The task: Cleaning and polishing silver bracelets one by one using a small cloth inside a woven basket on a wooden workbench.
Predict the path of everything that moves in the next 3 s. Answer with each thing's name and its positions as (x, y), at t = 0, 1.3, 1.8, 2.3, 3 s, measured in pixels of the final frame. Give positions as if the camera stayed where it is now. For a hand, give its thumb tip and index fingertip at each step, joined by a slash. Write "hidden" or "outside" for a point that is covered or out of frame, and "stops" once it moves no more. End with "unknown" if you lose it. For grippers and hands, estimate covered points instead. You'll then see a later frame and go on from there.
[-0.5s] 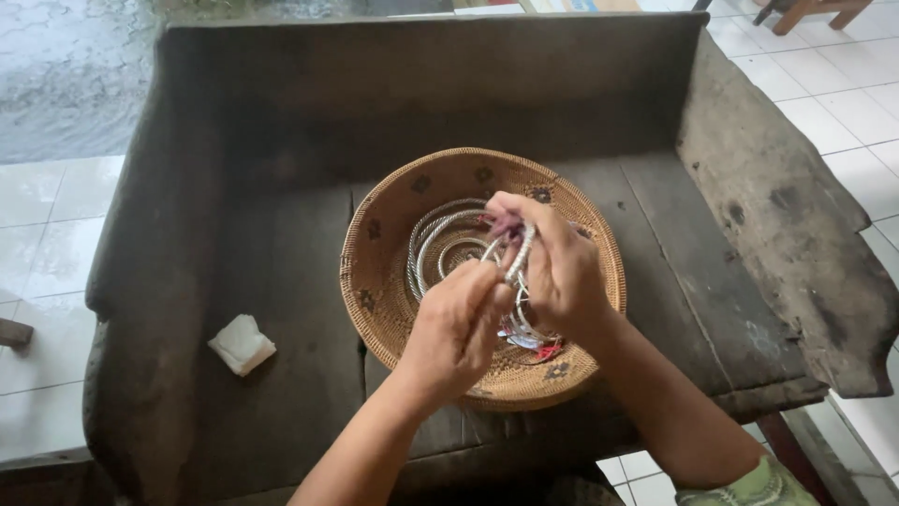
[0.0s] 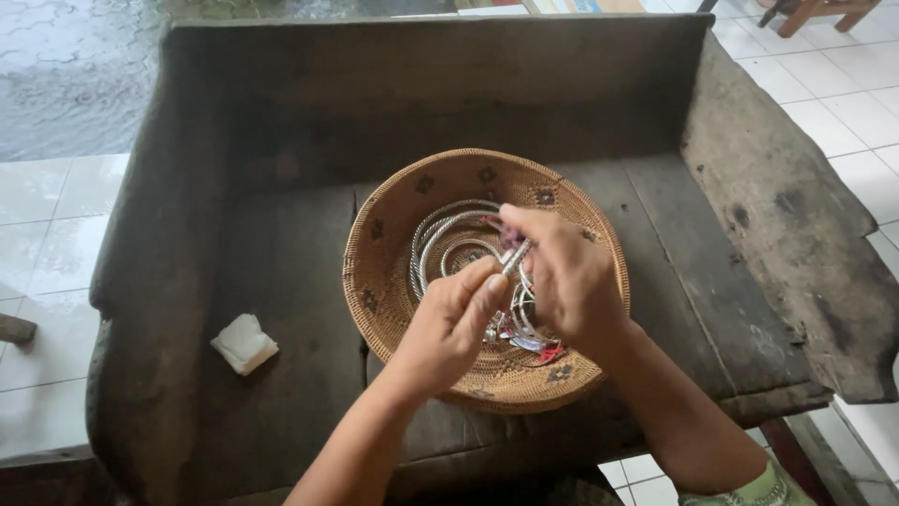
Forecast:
silver bracelet: (513, 260) (502, 249) (503, 247) (496, 242) (485, 230)
small purple polishing cloth: (510, 233) (513, 232) (536, 213) (515, 216) (515, 217)
left hand: (499, 283)/(510, 312) (500, 279)/(509, 294) (505, 281)/(513, 294) (505, 281)/(517, 287) (508, 274)/(508, 278)
right hand: (538, 246)/(509, 206) (541, 239)/(499, 215) (569, 206)/(545, 183) (535, 218)/(532, 201) (529, 209)/(523, 204)

